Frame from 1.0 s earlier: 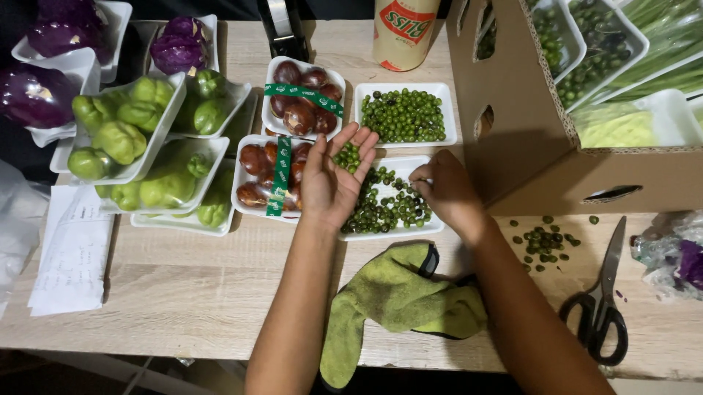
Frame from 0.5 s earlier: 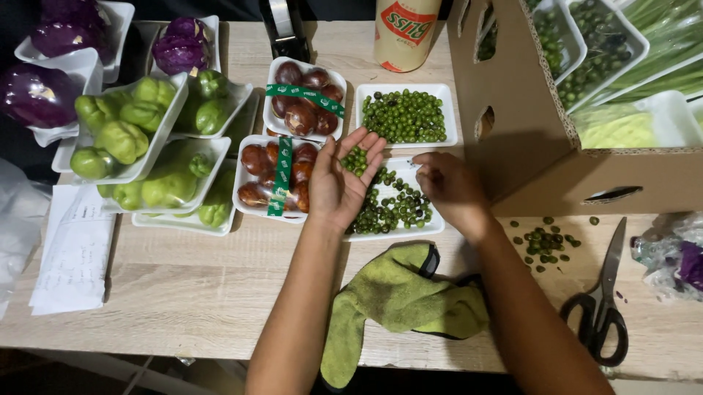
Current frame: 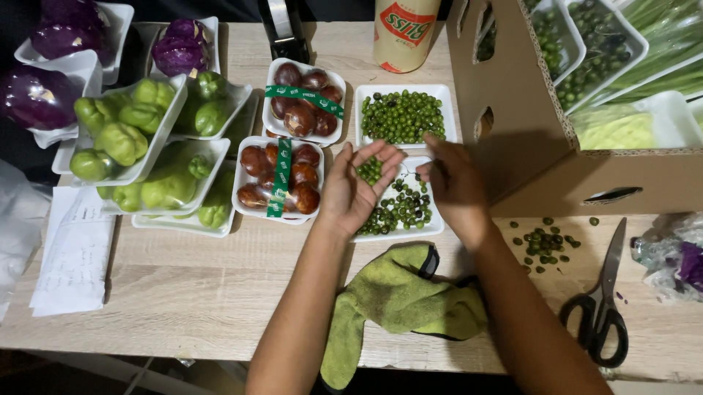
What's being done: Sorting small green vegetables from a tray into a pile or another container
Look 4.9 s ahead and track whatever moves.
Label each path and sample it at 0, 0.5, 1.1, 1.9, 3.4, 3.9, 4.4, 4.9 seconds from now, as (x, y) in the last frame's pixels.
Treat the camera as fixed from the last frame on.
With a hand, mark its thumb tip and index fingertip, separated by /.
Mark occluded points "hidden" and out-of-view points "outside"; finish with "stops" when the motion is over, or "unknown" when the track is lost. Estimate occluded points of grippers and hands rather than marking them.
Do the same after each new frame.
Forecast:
handful of small green berries: (369, 170) (393, 182) (349, 156) stops
left hand: (347, 144)/(383, 140) (376, 156)/(405, 161) (321, 138)/(353, 127) (315, 137)/(349, 125) (322, 135)/(356, 127) stops
right hand: (434, 166)/(426, 139) (420, 169)/(404, 157) (407, 193)/(408, 188) (407, 186)/(395, 181) (410, 183)/(408, 168) (382, 201)/(378, 195) (390, 184)/(385, 185) (409, 173)/(411, 172)

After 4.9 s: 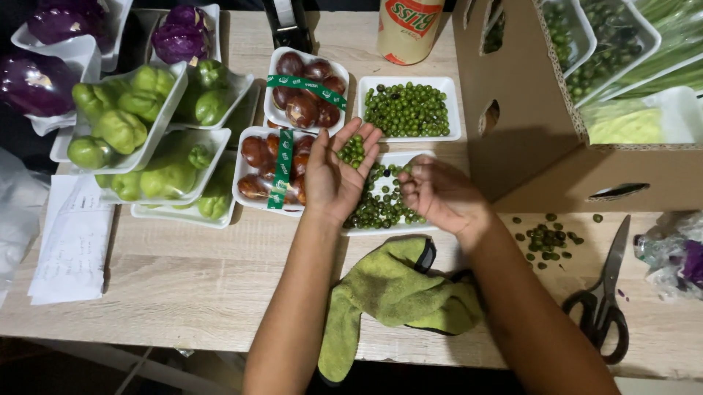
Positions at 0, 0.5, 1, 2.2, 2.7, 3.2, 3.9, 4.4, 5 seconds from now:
green cloth: (394, 290) (394, 290) (394, 290) (394, 290) (401, 282) (422, 283) (422, 287) (426, 293) (424, 299)
handful of small green berries: (351, 151) (350, 149) (348, 149) (372, 160) (370, 167) (383, 180) (399, 198) (395, 189) hidden
left hand: (323, 129)/(358, 121) (321, 129)/(356, 120) (319, 127)/(354, 118) (358, 139)/(386, 134) (348, 142)/(381, 133) (393, 193)/(419, 205) (386, 175)/(408, 176) (386, 163)/(397, 179) (427, 226)/(437, 218)
right hand: (411, 168)/(414, 166) (375, 191)/(372, 186) (376, 184)/(376, 179) (403, 211)/(399, 199) (425, 254)/(416, 239) (410, 208)/(402, 202) (410, 249)/(400, 238) (417, 262)/(411, 255) (435, 239)/(431, 228)

